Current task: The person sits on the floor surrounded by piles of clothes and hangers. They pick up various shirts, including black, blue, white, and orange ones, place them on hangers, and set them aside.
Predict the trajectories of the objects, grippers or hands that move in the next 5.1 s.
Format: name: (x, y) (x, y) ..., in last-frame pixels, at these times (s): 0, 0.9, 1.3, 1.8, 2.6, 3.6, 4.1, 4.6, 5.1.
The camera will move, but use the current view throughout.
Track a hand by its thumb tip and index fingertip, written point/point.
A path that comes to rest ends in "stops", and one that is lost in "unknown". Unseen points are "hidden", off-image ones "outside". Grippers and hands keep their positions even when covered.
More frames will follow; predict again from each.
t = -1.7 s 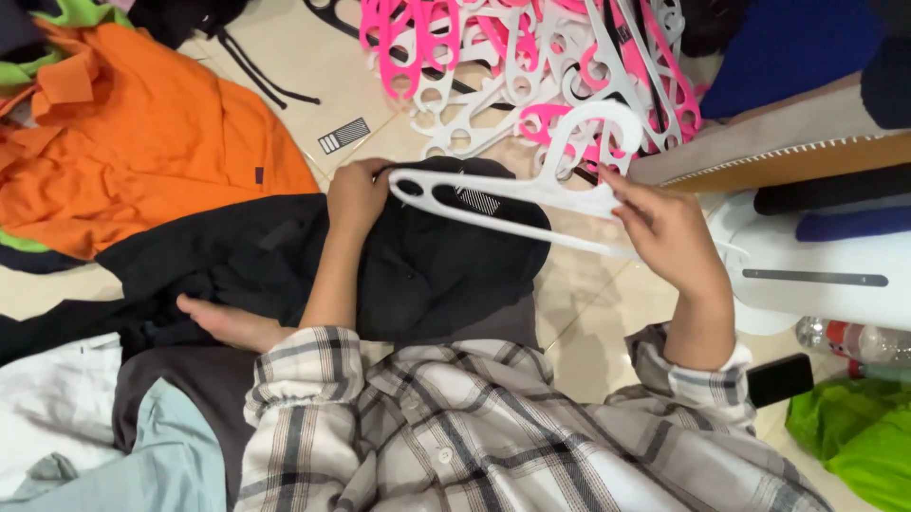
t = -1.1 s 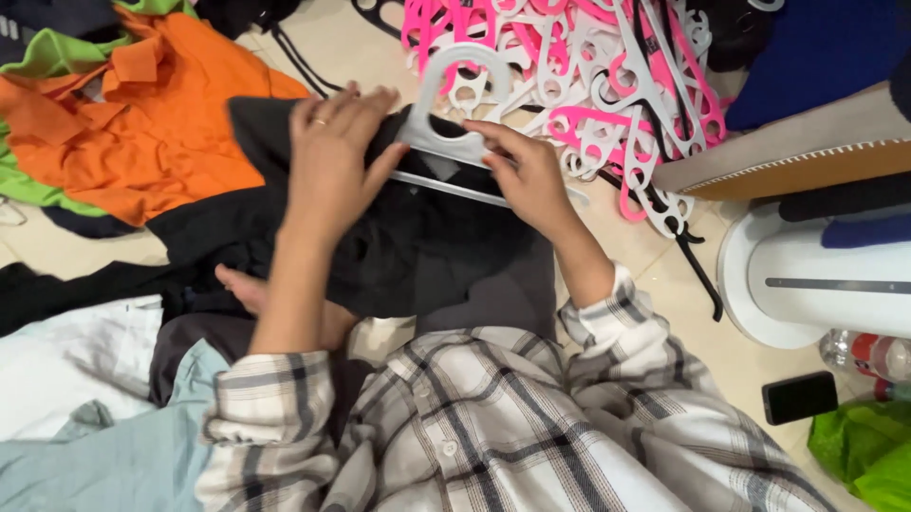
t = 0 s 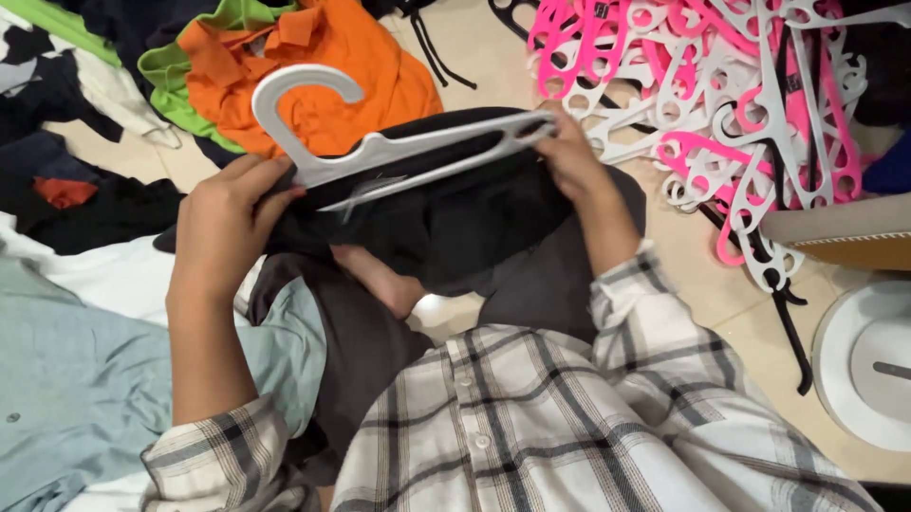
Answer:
black polo shirt: (434, 220) (379, 217) (359, 207) (136, 202) outside outside outside (55, 489) (82, 444)
white plastic hanger: (342, 168) (363, 122) (366, 110) (50, 120) outside outside stops
left hand: (296, 191)/(293, 168) (253, 180)/(247, 134) (251, 178)/(197, 121) (13, 276)/(4, 285) outside (146, 388)/(145, 396) (52, 461)/(13, 467) outside outside
right hand: (525, 143)/(532, 124) (477, 126)/(461, 122) (463, 99)/(439, 89) (312, 212)/(286, 144) (252, 311)/(181, 268) (131, 259)/(91, 233) (1, 228)/outside (152, 429)/(82, 421) (170, 420)/(126, 412)

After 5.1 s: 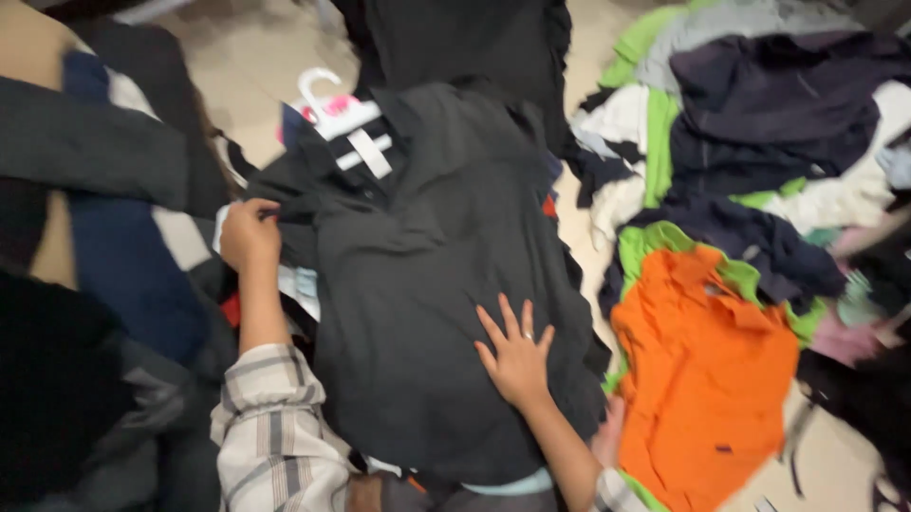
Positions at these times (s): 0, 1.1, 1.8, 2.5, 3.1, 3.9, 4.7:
left hand: (271, 220)/(274, 212) (474, 308)/(457, 274) (476, 307)/(466, 278) (486, 264)/(472, 233) (516, 198)/(503, 170) (495, 364)/(492, 331) (579, 466)/(599, 430)
right hand: (477, 344)/(477, 311) (485, 358)/(492, 318) (490, 351)/(495, 314) (495, 350)/(500, 313) (491, 361)/(497, 320) (530, 387)/(526, 346) outside

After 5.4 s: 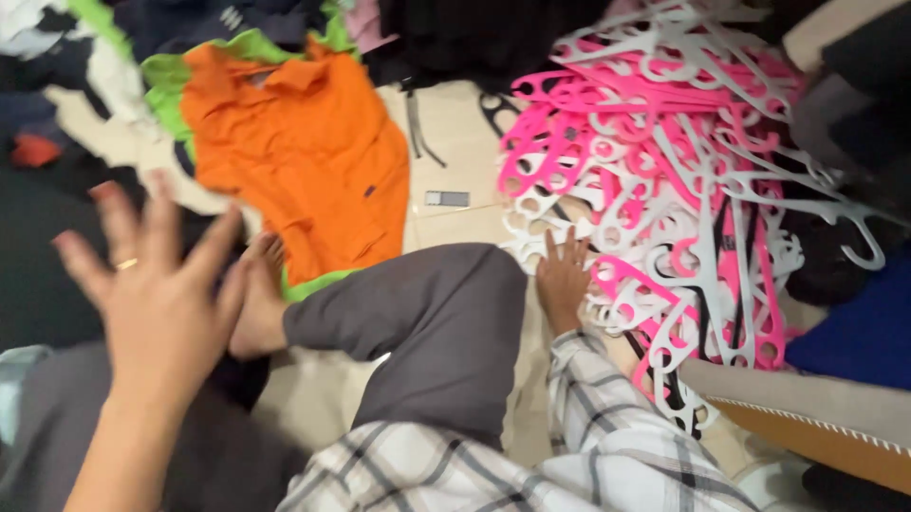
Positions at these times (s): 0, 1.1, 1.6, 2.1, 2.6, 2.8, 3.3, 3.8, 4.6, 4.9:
orange polo shirt: (299, 156) (299, 156) (299, 156) (299, 156) (299, 156) (299, 156) (299, 156) (299, 156) (272, 202) (292, 239)
left hand: (246, 267)/(228, 206) (511, 237)/(534, 196) (444, 237)/(472, 182) (231, 261)/(218, 200) (210, 269)/(202, 218) (209, 251)/(206, 210) (223, 251)/(224, 215) (198, 221)/(198, 193) (188, 197)/(155, 164) (268, 270)/(242, 219)
right hand: (543, 260)/(551, 230) (548, 261)/(551, 235) (548, 261)/(550, 233) (530, 280)/(542, 253) (466, 183)/(473, 158) (364, 191)/(360, 164) (333, 305)/(332, 286) (241, 153)/(239, 122) (268, 190)/(264, 162) (308, 337)/(298, 304)

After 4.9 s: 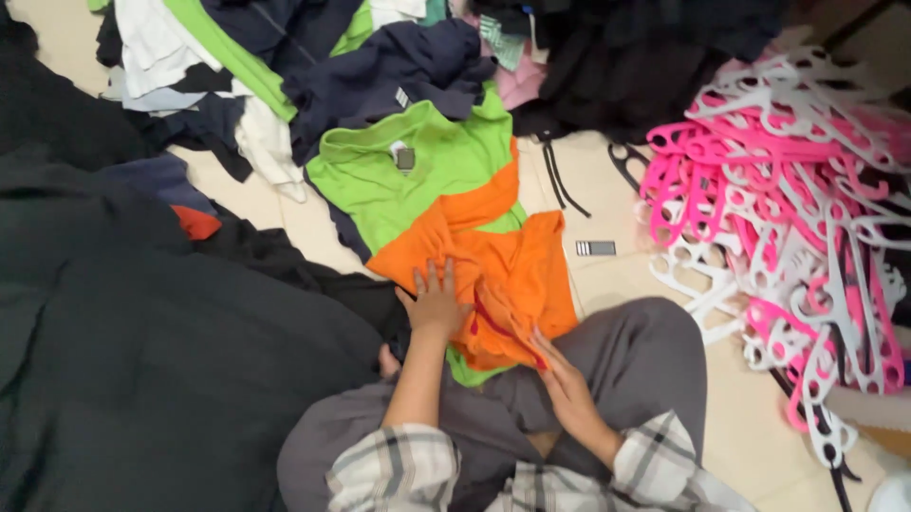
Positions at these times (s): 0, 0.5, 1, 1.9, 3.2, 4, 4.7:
orange polo shirt: (484, 277) (490, 265) (496, 280) (596, 341) (627, 351) (519, 272) (525, 273)
pink plastic hanger: (786, 344) (786, 344) (786, 344) (786, 344) (723, 372) (760, 402) (805, 344)
left hand: (469, 306)/(446, 259) (467, 303)/(460, 271) (452, 306)/(455, 264) (658, 390)/(704, 361) (676, 380)/(716, 370) (430, 204)/(435, 177) (502, 273)/(505, 233)
right hand: (541, 372)/(529, 342) (478, 342)/(476, 296) (575, 333)/(561, 283) (704, 389)/(702, 344) (708, 398)/(721, 368) (747, 412)/(738, 377) (798, 378)/(804, 360)

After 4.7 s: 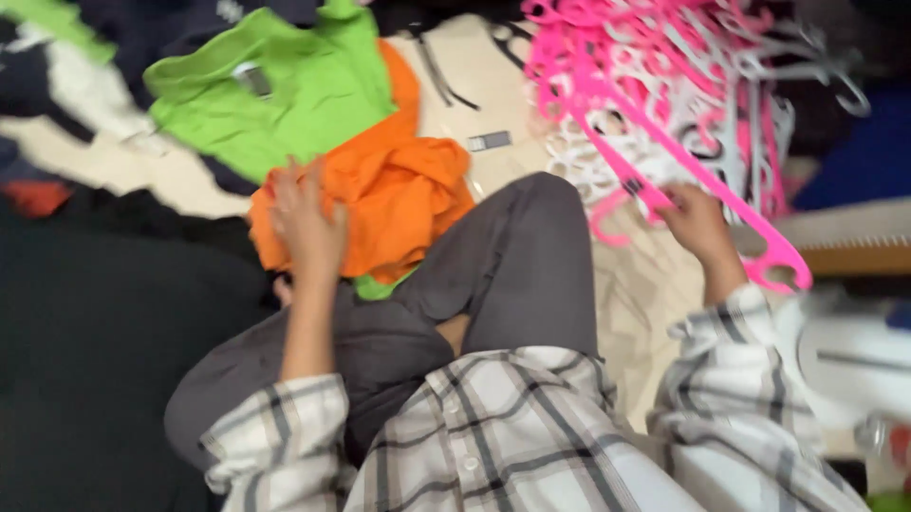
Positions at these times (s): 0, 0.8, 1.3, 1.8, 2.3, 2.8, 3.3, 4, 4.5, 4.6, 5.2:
orange polo shirt: (370, 199) (318, 228) (321, 250) (310, 249) (306, 250) (303, 236) (311, 253) (196, 246) (224, 242) (229, 239) (192, 255)
pink plastic hanger: (662, 178) (396, 204) (312, 196) (243, 194) (230, 194) (241, 178) (221, 241) (130, 148) (138, 123) (104, 140) outside
left hand: (339, 206)/(322, 164) (245, 233)/(198, 204) (178, 252)/(177, 245) (152, 240)/(154, 231) (141, 252)/(142, 241) (146, 255)/(149, 245) (196, 249)/(201, 243) (57, 121)/(65, 108) (77, 164)/(69, 150) (86, 169)/(72, 167) outside
right hand: (655, 211)/(657, 193) (443, 243)/(395, 189) (356, 183)/(363, 169) (308, 165)/(300, 163) (303, 163)/(288, 161) (311, 155)/(295, 146) (287, 208)/(279, 202) (283, 117)/(246, 104) (277, 80)/(246, 83) (230, 99)/(208, 91) (268, 139)/(263, 129)

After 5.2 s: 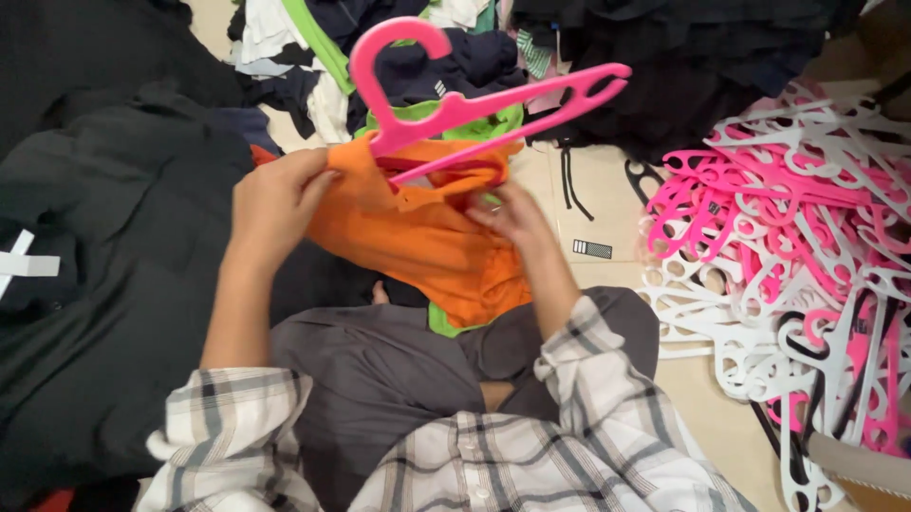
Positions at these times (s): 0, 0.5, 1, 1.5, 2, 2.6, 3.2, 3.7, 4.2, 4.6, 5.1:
orange polo shirt: (427, 235) (427, 244) (429, 248) (426, 251) (428, 243) (404, 244) (439, 237) (444, 238) (449, 235) (456, 238) (462, 237)
pink plastic hanger: (410, 139) (402, 154) (441, 178) (428, 169) (417, 165) (386, 180) (370, 202) (372, 207) (409, 221) (421, 233) (389, 202)
left hand: (332, 175)/(331, 169) (319, 188)/(323, 180) (348, 180)/(354, 169) (370, 173)/(373, 168) (377, 183)/(378, 138) (360, 169)/(360, 157) (352, 208)/(350, 195) (349, 204)/(343, 190) (379, 228)/(387, 210) (382, 247)/(397, 223) (357, 209)/(361, 197)
right hand: (489, 185)/(488, 177) (626, 125)/(602, 89) (643, 203)/(622, 181) (649, 178)/(619, 167) (627, 182)/(602, 173) (438, 209)/(412, 191) (576, 177)/(544, 167) (558, 197)/(550, 188) (578, 180)/(579, 174) (590, 163)/(585, 164) (575, 196)/(575, 182)

